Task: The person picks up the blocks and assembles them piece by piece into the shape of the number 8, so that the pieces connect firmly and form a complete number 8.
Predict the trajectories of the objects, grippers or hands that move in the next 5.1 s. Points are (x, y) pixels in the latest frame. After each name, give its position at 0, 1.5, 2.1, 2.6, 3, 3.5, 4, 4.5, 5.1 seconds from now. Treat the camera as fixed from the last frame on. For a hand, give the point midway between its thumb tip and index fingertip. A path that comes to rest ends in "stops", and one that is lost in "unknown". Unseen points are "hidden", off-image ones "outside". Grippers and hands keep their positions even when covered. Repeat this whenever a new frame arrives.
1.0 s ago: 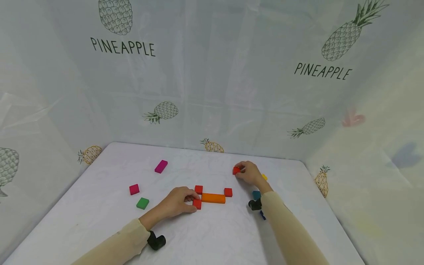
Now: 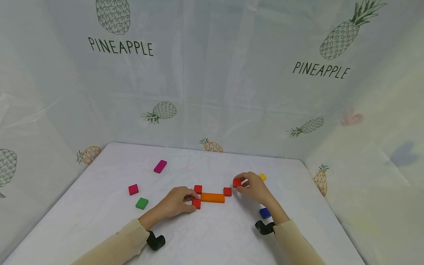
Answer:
red square block: (237, 183) (230, 206) stops
right hand: (237, 186) (229, 211) stops

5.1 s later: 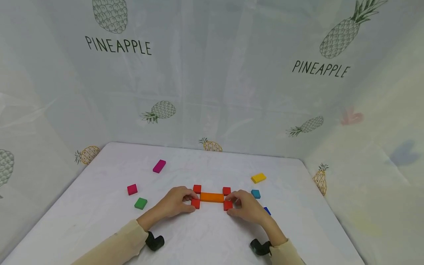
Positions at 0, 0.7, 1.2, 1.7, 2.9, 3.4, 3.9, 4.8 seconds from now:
teal square block: (256, 194) (256, 194) (256, 194) (255, 194) (250, 191) (238, 182) (226, 181) (223, 182)
right hand: (227, 210) (235, 203) (250, 194) (255, 196) (252, 194) (238, 185) (226, 183) (222, 185)

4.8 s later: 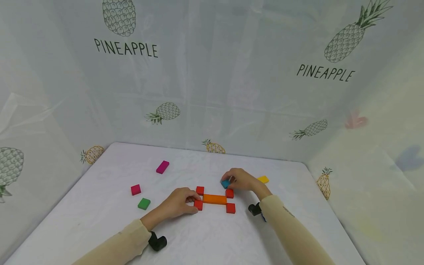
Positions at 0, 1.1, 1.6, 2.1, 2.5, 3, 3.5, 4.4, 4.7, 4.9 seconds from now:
left hand: (199, 210) (200, 210) (200, 209) (200, 209) (200, 210) (199, 208) (176, 187) (134, 192) stops

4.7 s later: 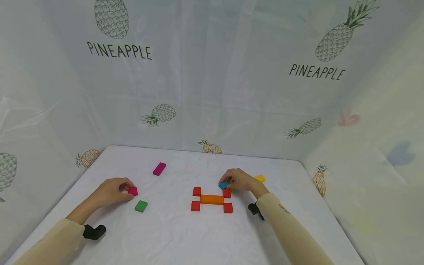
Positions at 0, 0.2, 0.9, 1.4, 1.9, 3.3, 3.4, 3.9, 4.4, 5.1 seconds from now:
pink square block: (132, 191) (134, 191) (163, 180) (184, 177) (196, 178) (202, 184) stops
left hand: (130, 196) (131, 195) (161, 184) (184, 181) (197, 183) (202, 186) stops

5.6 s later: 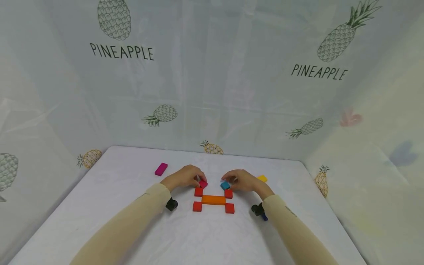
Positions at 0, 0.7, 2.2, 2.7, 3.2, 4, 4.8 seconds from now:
yellow rectangular block: (262, 179) hidden (259, 180) (251, 178) (226, 174) (216, 177) (215, 180)
right hand: (226, 186) (252, 190) (263, 183) (254, 180) (229, 177) (217, 181) (217, 183)

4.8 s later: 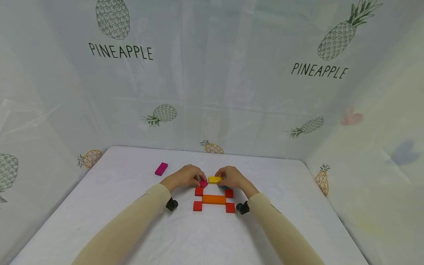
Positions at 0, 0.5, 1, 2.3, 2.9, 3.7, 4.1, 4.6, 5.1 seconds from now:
right hand: (217, 183) (215, 184) (216, 184) (215, 184) (217, 182) (229, 186) stops

